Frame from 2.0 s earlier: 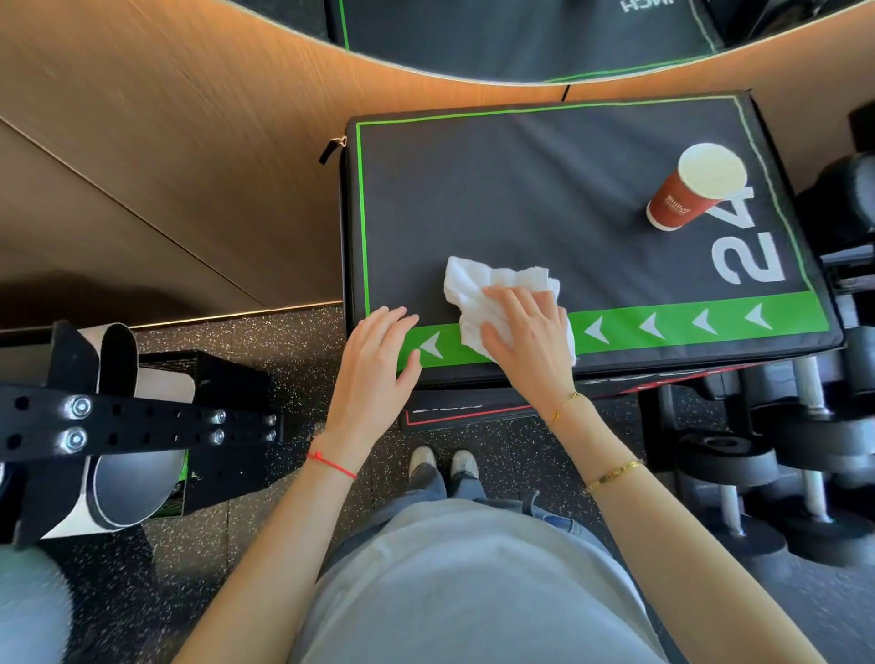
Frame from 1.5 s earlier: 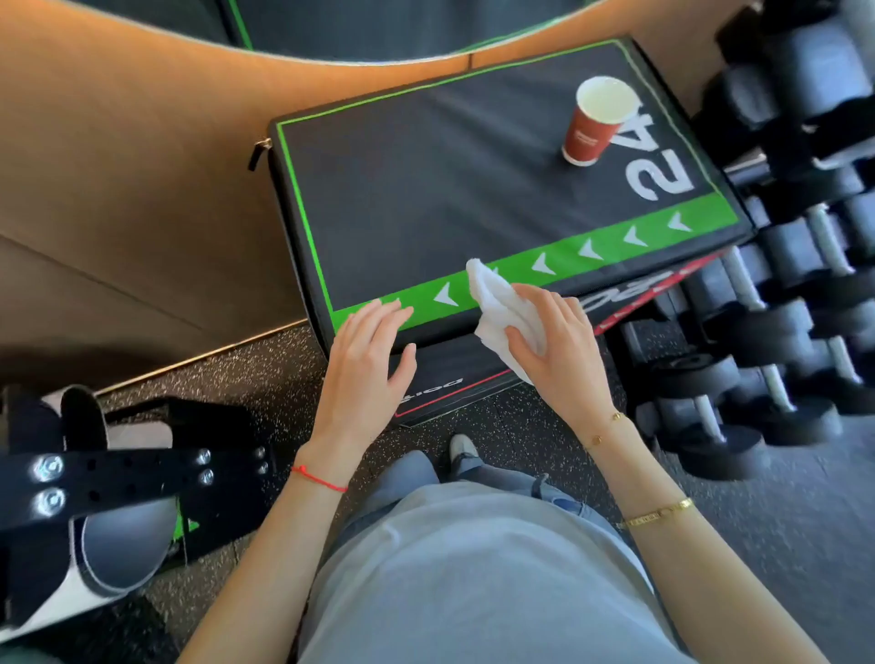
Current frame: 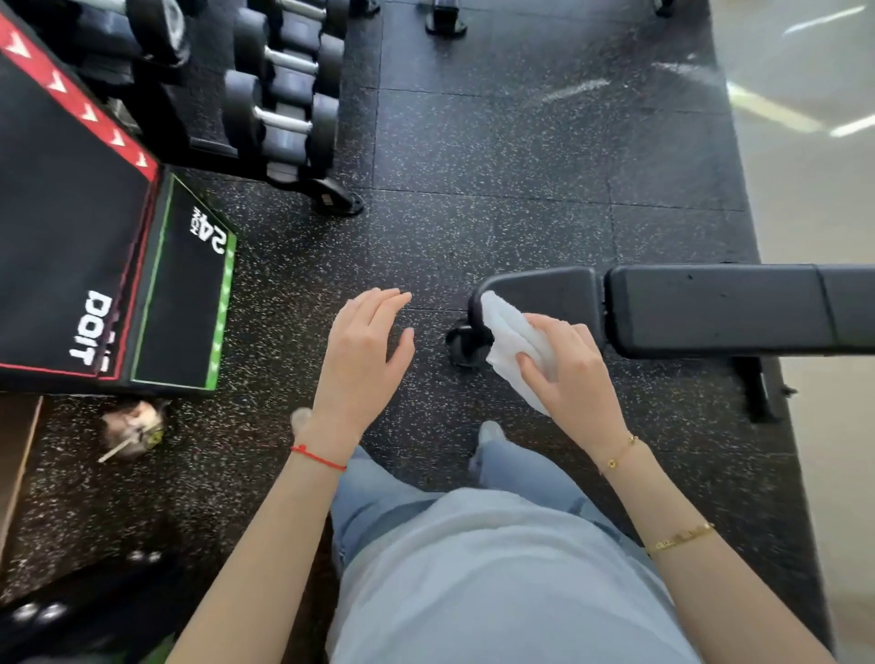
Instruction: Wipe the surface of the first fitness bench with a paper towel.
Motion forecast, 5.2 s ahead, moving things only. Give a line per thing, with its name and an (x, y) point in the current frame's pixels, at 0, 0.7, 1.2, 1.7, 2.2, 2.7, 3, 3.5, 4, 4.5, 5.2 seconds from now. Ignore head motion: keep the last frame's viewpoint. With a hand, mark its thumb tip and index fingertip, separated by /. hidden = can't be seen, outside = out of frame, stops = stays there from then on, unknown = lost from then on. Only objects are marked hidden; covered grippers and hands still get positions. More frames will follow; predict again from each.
white paper towel: (517, 349) (574, 299) (529, 317) (542, 311) (545, 289) (555, 284) (543, 337) (528, 334) (565, 321) (557, 289) (553, 335)
left hand: (404, 332)/(402, 297) (508, 316)/(508, 296) (492, 314)/(492, 300) (495, 305)/(493, 287) (495, 307)/(495, 288) (495, 306)/(496, 290) (494, 307)/(495, 290) (493, 307)/(496, 290) (497, 305)/(496, 289) (501, 307)/(498, 292) (495, 309)/(497, 297)
right hand: (524, 356)/(528, 320) (579, 304)/(584, 283) (528, 322)/(532, 304) (536, 319)/(536, 297) (535, 292)/(535, 273) (543, 287)/(545, 266) (532, 345)/(533, 323) (515, 349)/(519, 325) (549, 322)/(556, 299) (542, 293)/(540, 270) (543, 354)/(536, 327)

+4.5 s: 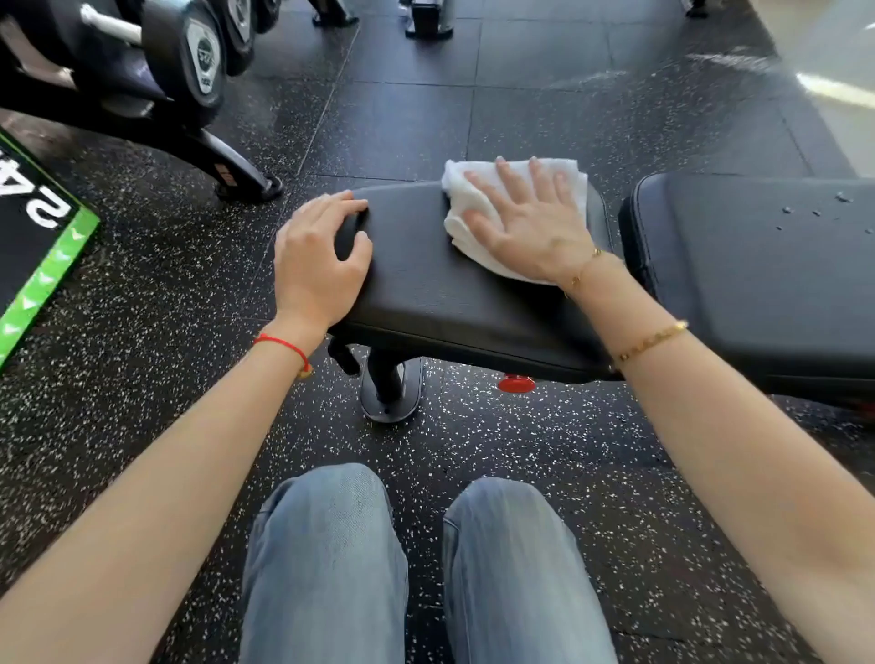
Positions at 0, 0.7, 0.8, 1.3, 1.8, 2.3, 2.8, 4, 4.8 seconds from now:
white paper towel: (514, 218) (487, 300) (496, 302) (498, 316) (545, 306) (554, 226) (531, 215) (462, 306) (499, 262)
left hand: (361, 232)/(363, 202) (345, 237)/(357, 213) (343, 233)/(354, 211) (344, 232)/(357, 211) (354, 238)/(358, 212) (381, 247)/(372, 212) (374, 245)/(371, 211) (345, 246)/(360, 220) (346, 250)/(361, 217)
right hand: (470, 212)/(472, 172) (456, 346)/(444, 279) (465, 347)/(455, 279) (451, 356)/(456, 284) (502, 315)/(511, 259) (519, 217)/(522, 178) (495, 211)/(491, 170) (434, 360)/(419, 288) (447, 265)/(451, 213)

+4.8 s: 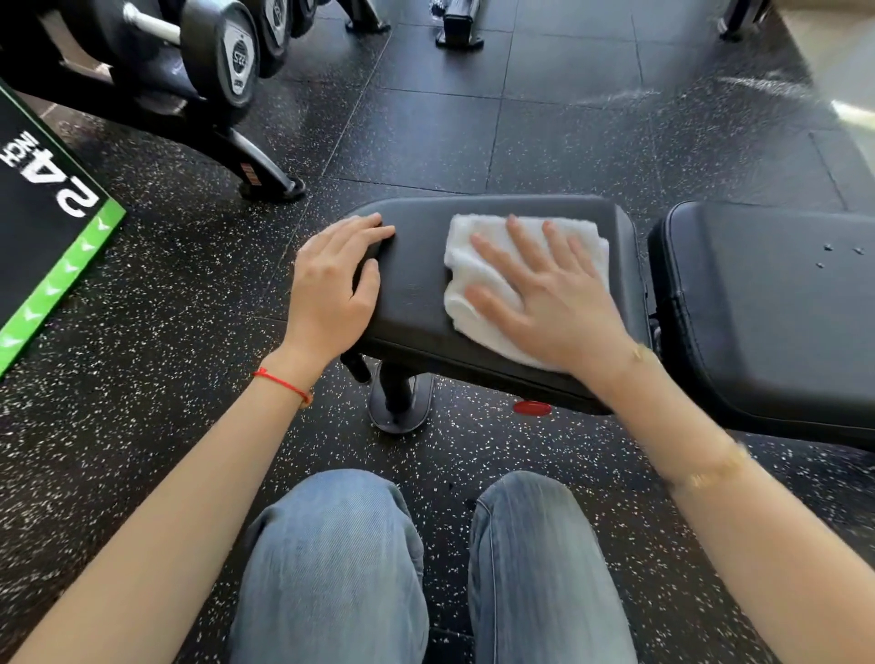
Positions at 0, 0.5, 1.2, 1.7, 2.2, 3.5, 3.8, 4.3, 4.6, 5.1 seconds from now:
white paper towel: (525, 285) (521, 234) (573, 272) (493, 243) (490, 232) (562, 352) (497, 338) (451, 335) (493, 344) (466, 331)
left hand: (369, 263)/(387, 230) (397, 267)/(393, 232) (398, 264)/(394, 229) (398, 265)/(393, 228) (392, 263)/(393, 228) (386, 259)/(392, 231) (380, 262)/(393, 229) (346, 270)/(362, 245) stops
right hand: (472, 285)/(478, 231) (478, 229)/(478, 188) (533, 274)/(533, 224) (451, 250)/(445, 205) (448, 234)/(444, 192) (526, 398)/(517, 322) (463, 385)/(448, 310) (412, 367)/(403, 301) (441, 369)/(438, 305) (412, 358)/(417, 285)

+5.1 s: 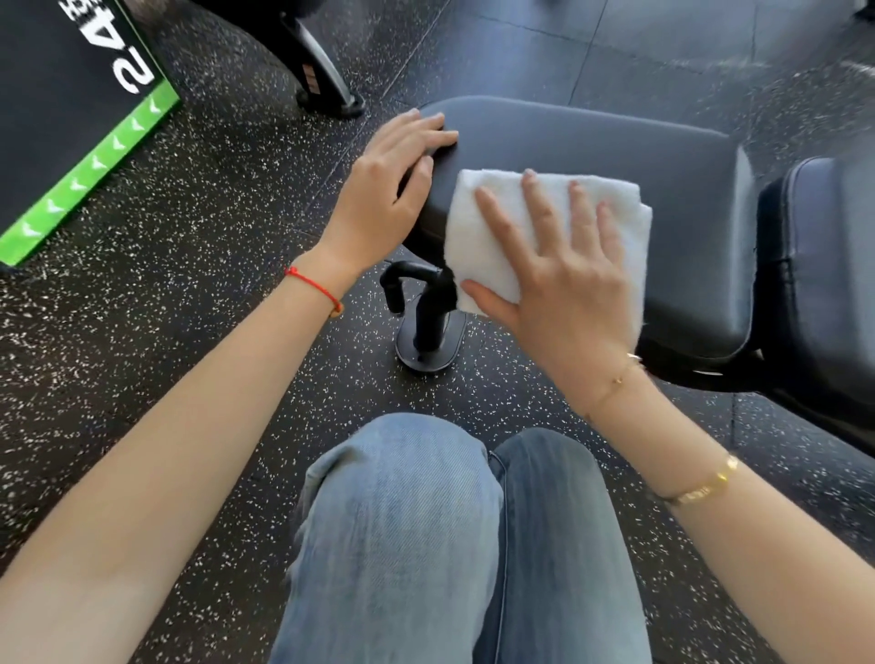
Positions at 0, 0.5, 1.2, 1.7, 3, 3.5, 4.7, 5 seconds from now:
white paper towel: (544, 252) (559, 252) (680, 279) (603, 158) (858, 234) outside (864, 263) outside
left hand: (421, 164)/(445, 144) (422, 164)/(449, 143) (508, 174)/(507, 139) (502, 177)/(502, 139) (748, 242)/(739, 193) stops
right hand: (477, 271)/(500, 190) (481, 273)/(514, 190) (638, 264)/(640, 203) (555, 144)/(557, 100) (833, 225)/(839, 172) (872, 236)/(855, 180) (836, 263)/(806, 209) outside

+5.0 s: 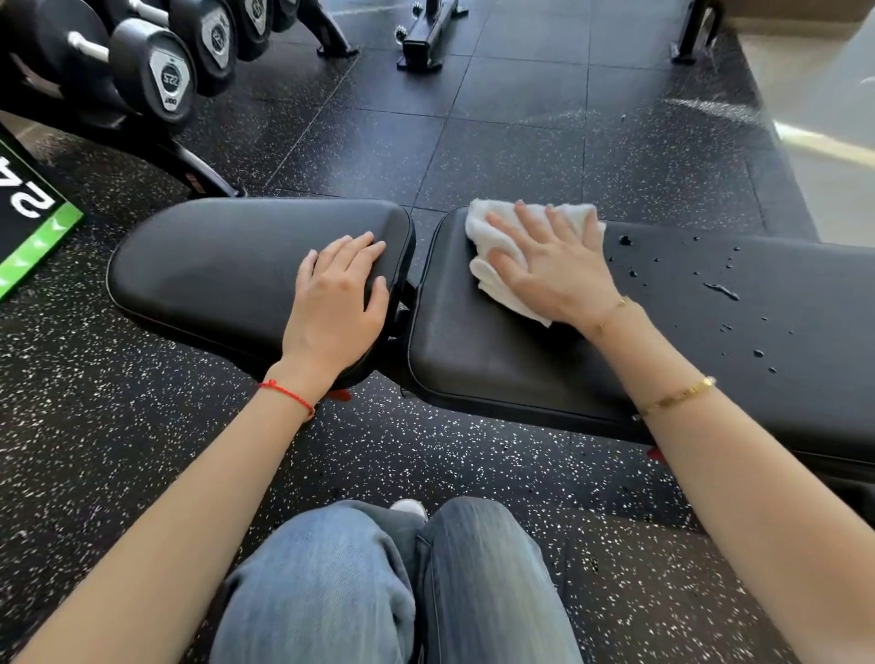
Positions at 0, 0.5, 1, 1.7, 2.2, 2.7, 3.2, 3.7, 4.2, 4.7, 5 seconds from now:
white paper towel: (532, 257) (561, 378) (623, 334) (572, 383) (578, 385) (633, 370) (688, 335) (710, 339) (656, 360) (647, 370) (692, 405)
left hand: (377, 278)/(378, 244) (431, 296)/(438, 266) (467, 307)/(459, 272) (452, 311)/(461, 275) (447, 309)/(458, 275) (463, 308)/(460, 270) (497, 308)/(487, 271) (496, 311)/(485, 272) (522, 308)/(513, 270) stops
right hand: (496, 251)/(493, 212) (533, 387)/(524, 327) (597, 326)/(591, 275) (526, 426)/(526, 350) (511, 408)/(539, 339) (584, 357)/(585, 304) (646, 314)/(647, 271) (673, 319)/(668, 272) (624, 349)/(614, 295) (619, 374)/(610, 320) (638, 441)/(648, 360)

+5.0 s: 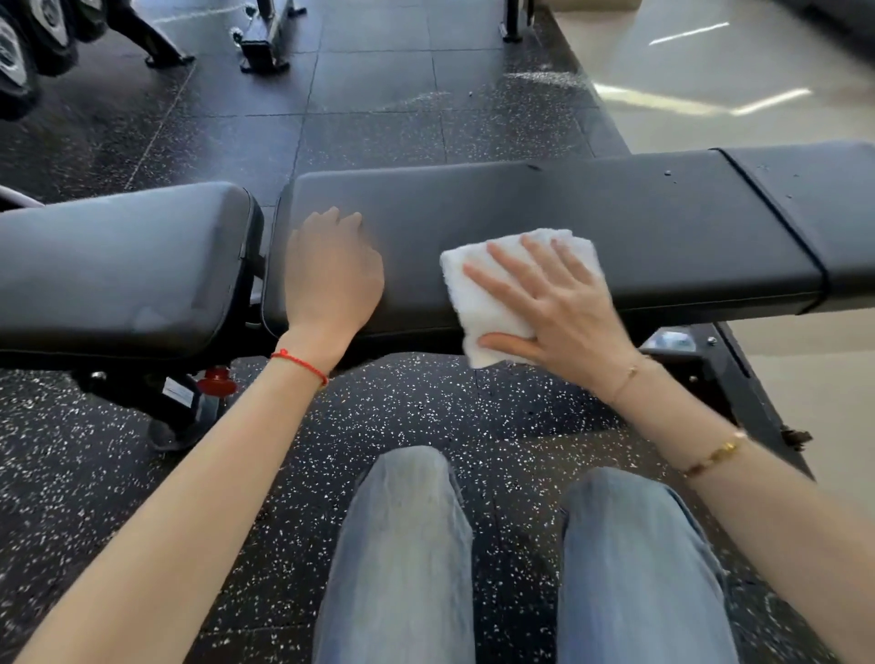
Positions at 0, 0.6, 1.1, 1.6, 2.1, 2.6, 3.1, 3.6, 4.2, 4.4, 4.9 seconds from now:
white paper towel: (520, 294) (593, 233) (582, 200) (586, 213) (583, 255) (630, 290) (639, 290) (630, 288) (688, 244) (667, 186) (690, 188)
left hand: (363, 247)/(350, 216) (415, 247)/(396, 217) (410, 248)/(397, 217) (407, 251)/(396, 216) (410, 251)/(397, 220) (456, 241)/(441, 213) (463, 240)/(443, 214) (460, 241)/(443, 213) (520, 221)/(504, 188) stops
right hand: (484, 336)/(482, 268) (561, 219)/(549, 185) (556, 192)/(545, 157) (561, 207)/(545, 169) (566, 263)/(534, 218) (604, 332)/(594, 269) (605, 329)/(602, 264) (600, 325)/(592, 263) (661, 236)/(651, 194) (639, 170)/(638, 146) (663, 175)/(657, 147)

